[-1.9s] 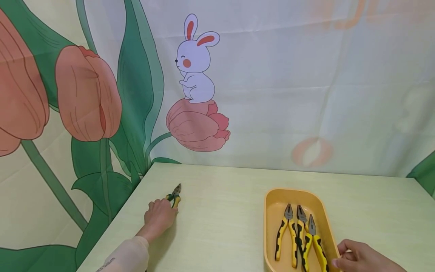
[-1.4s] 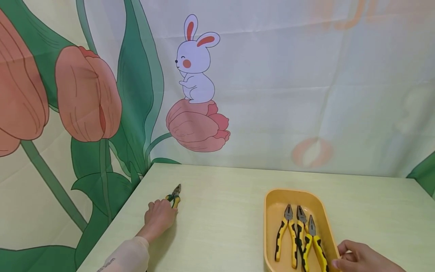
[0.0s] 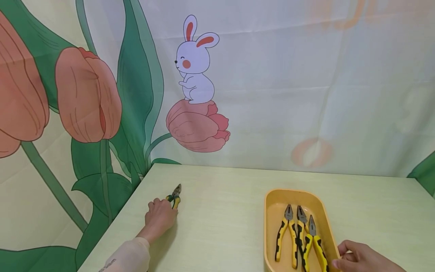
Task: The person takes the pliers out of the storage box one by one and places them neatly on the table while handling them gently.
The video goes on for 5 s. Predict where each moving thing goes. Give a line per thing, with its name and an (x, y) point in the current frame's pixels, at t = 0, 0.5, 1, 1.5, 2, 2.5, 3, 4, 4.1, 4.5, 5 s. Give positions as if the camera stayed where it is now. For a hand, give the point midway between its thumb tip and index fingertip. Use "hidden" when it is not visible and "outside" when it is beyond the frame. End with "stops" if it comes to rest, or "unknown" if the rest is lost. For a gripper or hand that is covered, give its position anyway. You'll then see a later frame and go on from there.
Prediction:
left hand: (172, 203) (172, 204) (172, 204) (173, 205) (174, 200) (188, 194) (203, 193) (236, 202) (240, 203) (256, 209) (276, 221)

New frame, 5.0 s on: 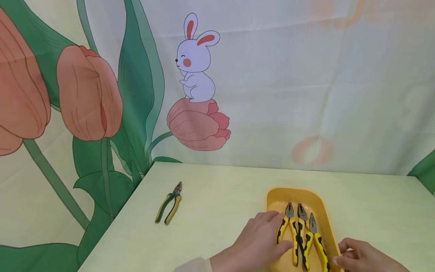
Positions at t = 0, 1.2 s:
left hand: (277, 218) (297, 242)

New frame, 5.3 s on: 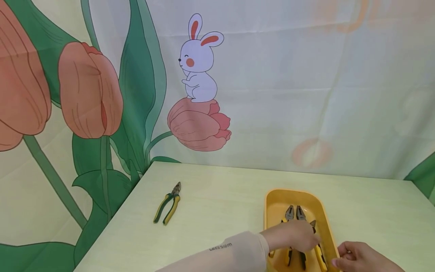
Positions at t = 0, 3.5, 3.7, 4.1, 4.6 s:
yellow and black needle-nose pliers: (317, 245) (204, 173) (199, 174) (191, 177) (188, 181)
left hand: (297, 231) (206, 172) (201, 172) (193, 172) (191, 177)

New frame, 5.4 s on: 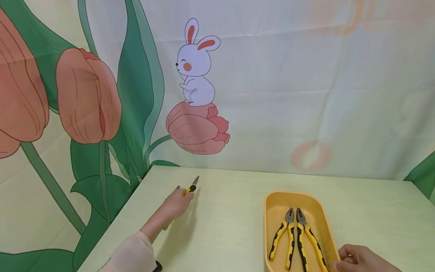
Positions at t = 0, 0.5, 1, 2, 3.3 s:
yellow and black needle-nose pliers: (188, 193) (189, 195) (191, 198) (193, 201) (196, 203)
left hand: (189, 190) (191, 191) (192, 193) (192, 194) (195, 201)

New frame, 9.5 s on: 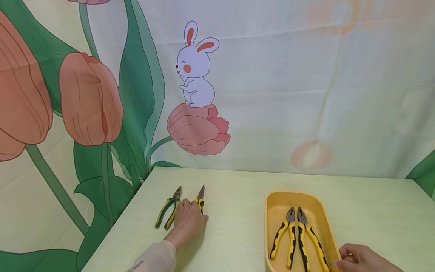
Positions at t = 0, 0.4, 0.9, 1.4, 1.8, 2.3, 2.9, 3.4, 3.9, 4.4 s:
left hand: (199, 206) (197, 205) (198, 207) (198, 206) (199, 203) (208, 196) (223, 198) (235, 199) (250, 203) (262, 208)

